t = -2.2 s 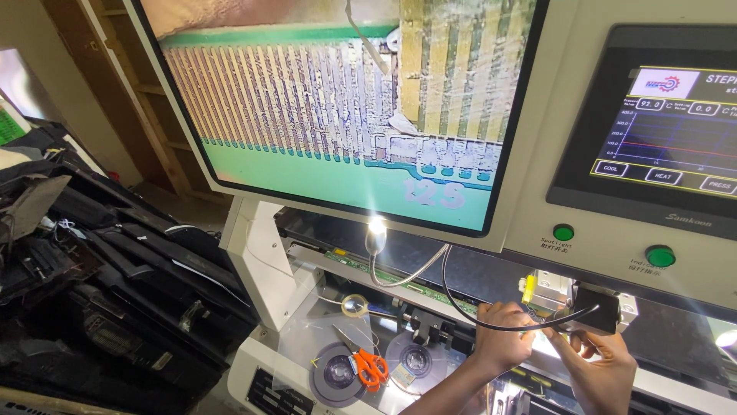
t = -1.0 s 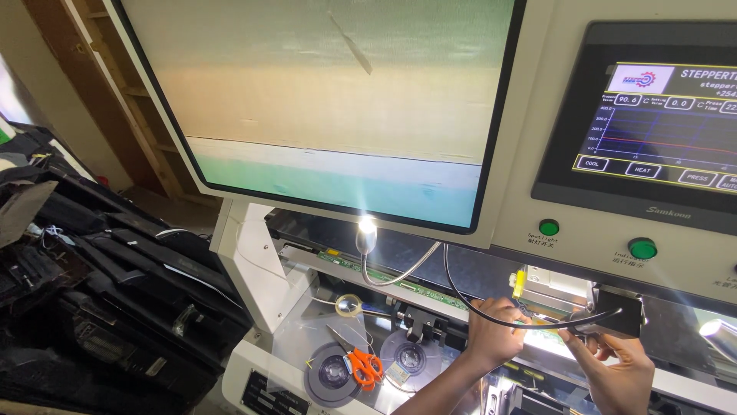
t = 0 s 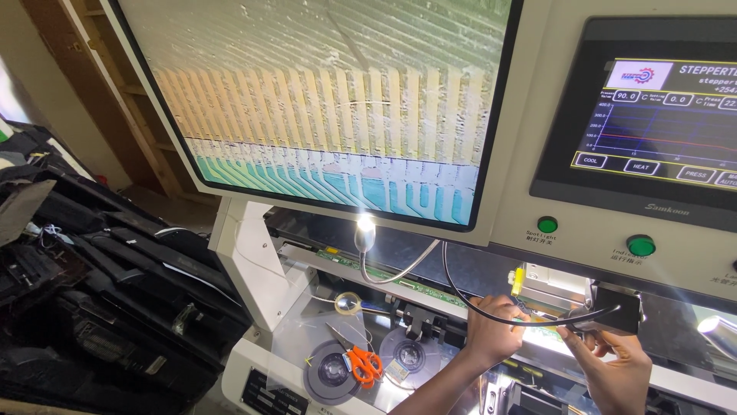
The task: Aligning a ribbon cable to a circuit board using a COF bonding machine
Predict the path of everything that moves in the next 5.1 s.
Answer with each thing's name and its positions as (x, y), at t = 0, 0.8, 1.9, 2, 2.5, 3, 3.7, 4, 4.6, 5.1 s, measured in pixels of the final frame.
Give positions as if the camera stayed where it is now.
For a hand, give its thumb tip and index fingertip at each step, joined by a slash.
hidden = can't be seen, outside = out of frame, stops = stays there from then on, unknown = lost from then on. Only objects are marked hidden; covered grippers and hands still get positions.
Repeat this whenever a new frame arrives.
black microscope camera: (616, 310) (625, 312) stops

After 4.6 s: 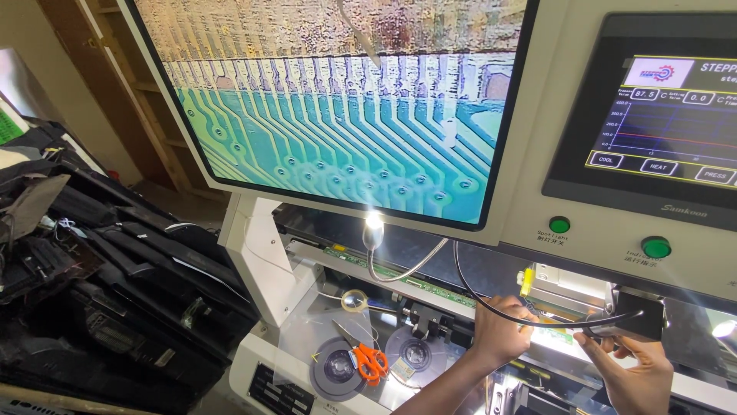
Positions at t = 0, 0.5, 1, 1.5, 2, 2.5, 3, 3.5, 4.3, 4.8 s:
right hand: (579, 339)/(596, 357) (580, 341)/(600, 364) (584, 347)/(600, 361) (600, 358)/(604, 347) (582, 347)/(592, 354) (577, 342)/(592, 348) (578, 357)/(590, 351) (575, 349)/(590, 352) (580, 343)/(593, 357) (571, 334)/(590, 353)

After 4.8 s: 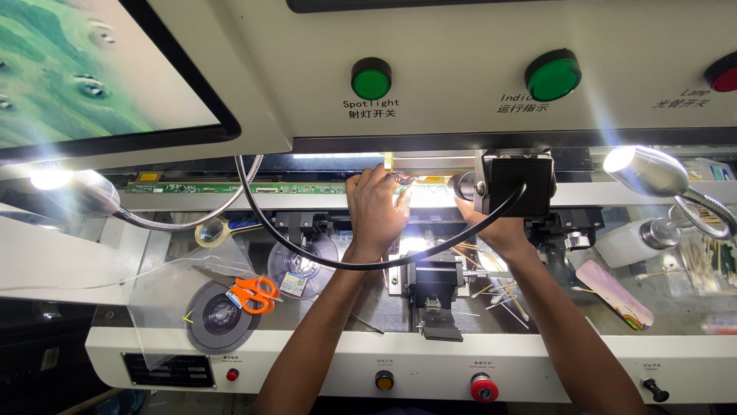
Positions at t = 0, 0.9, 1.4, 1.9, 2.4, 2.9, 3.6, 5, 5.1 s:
right hand: (448, 186)/(468, 199) (456, 197)/(469, 181) (453, 199)/(468, 182) (453, 197)/(467, 185) (454, 197)/(470, 175) (456, 199)/(470, 171) (457, 199)/(473, 172) (458, 199)/(469, 179) (454, 196)/(466, 179)

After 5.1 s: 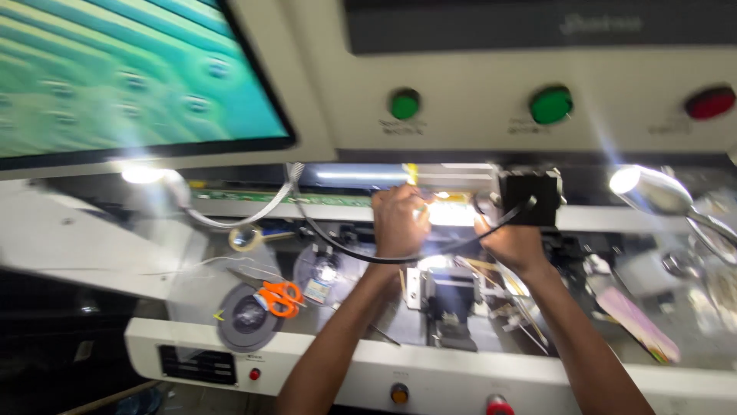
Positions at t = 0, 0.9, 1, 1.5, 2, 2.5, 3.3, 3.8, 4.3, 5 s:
right hand: (473, 216)/(486, 201) (476, 215)/(482, 210) (476, 215)/(483, 213) (477, 213)/(475, 203) (476, 215)/(478, 208) (476, 213)/(473, 204) (475, 208)/(483, 203) (477, 207)/(477, 201) (482, 227)/(487, 227) (470, 223)/(481, 227)

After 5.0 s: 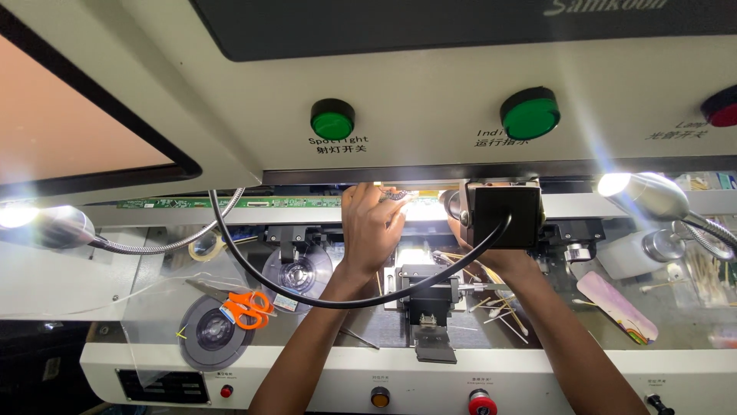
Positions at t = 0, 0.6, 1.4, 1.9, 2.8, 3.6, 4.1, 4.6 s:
black microscope camera: (506, 216) (506, 216) (506, 216) (506, 216) (506, 216) (494, 219) (422, 248) (430, 245)
amber ribbon cable: (423, 194) (420, 193) (418, 193) (419, 193) (415, 216) (406, 207) stops
left hand: (400, 205)/(402, 207) (417, 212)/(426, 202) (418, 212)/(426, 200) (422, 214)/(424, 205) (390, 226)/(387, 219) (396, 220)/(391, 202) (395, 217)/(389, 201) (396, 221)/(388, 207)
right hand: (445, 214)/(458, 216) (443, 212)/(454, 213) (443, 212)/(449, 214) (446, 212)/(452, 216) (494, 223)/(481, 212) (442, 210)/(462, 192) (409, 219)/(420, 190) (416, 215)/(425, 196)

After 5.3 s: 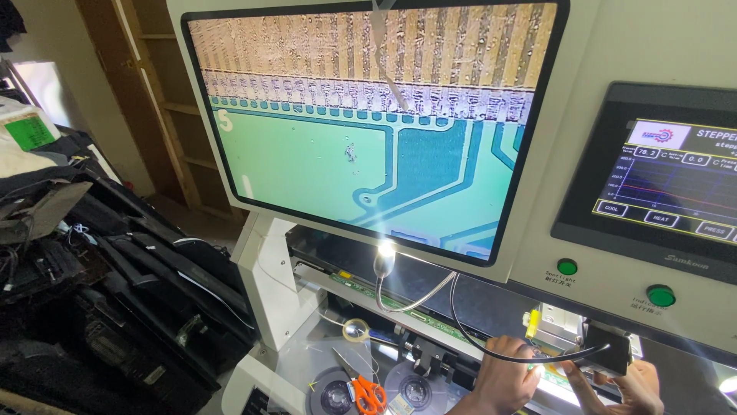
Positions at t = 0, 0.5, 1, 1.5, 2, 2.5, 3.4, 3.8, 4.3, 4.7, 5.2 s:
black microscope camera: (606, 349) (606, 349) (615, 353) (631, 359) (634, 360) (641, 364) (645, 365) (645, 365) (647, 367) (646, 366) (653, 378)
left hand: (536, 369)/(530, 360) (535, 369)/(529, 361) (537, 370)/(533, 356) (538, 371)/(532, 357) (538, 370)/(532, 357) (537, 371)/(530, 361) (538, 371)/(533, 359) (538, 371)/(533, 360) (538, 371)/(529, 365) (536, 372)/(530, 363) (544, 379)/(545, 361)
right hand: (564, 367)/(580, 366) (566, 366)/(585, 362) (574, 370)/(589, 369) (584, 375)/(603, 377) (586, 375)/(608, 386) (590, 377)/(610, 382) (594, 378)/(614, 390) (596, 377)/(615, 379) (598, 378)/(617, 385) (598, 378)/(618, 389) (634, 409)/outside

